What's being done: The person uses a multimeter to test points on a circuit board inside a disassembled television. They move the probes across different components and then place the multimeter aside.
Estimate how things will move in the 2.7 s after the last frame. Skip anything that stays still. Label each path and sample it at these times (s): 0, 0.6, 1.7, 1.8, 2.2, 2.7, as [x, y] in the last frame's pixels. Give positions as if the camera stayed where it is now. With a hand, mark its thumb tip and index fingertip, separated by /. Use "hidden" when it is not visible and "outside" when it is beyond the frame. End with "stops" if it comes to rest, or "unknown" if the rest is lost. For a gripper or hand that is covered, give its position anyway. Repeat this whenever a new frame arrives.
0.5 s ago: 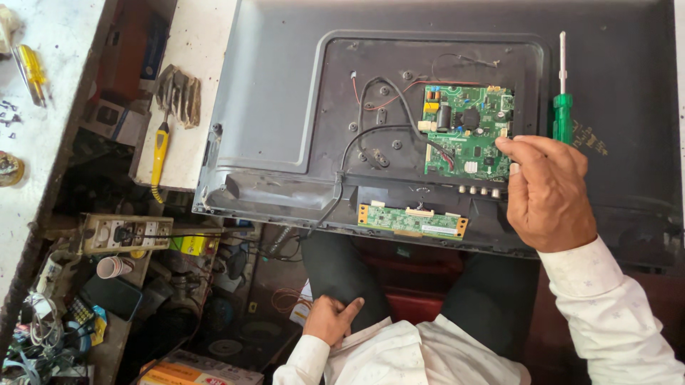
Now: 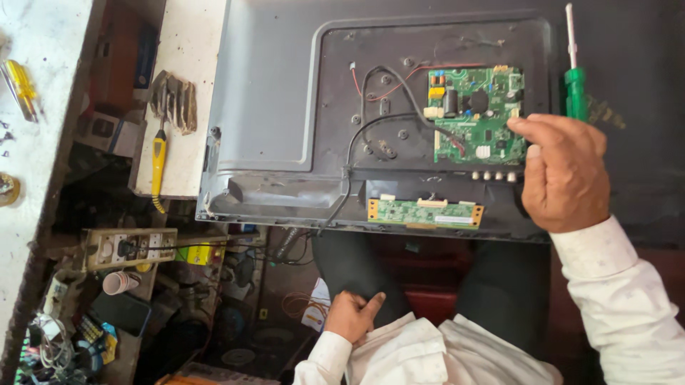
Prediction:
left hand: [382, 294]/[368, 327] [375, 306]/[366, 336] [397, 318]/[386, 348] [397, 313]/[387, 340] [387, 295]/[378, 321] [382, 287]/[376, 317]
right hand: [535, 148]/[518, 125] [528, 160]/[513, 141] [558, 157]/[548, 139] [556, 155]/[545, 136] [549, 142]/[537, 122] [548, 135]/[532, 109]

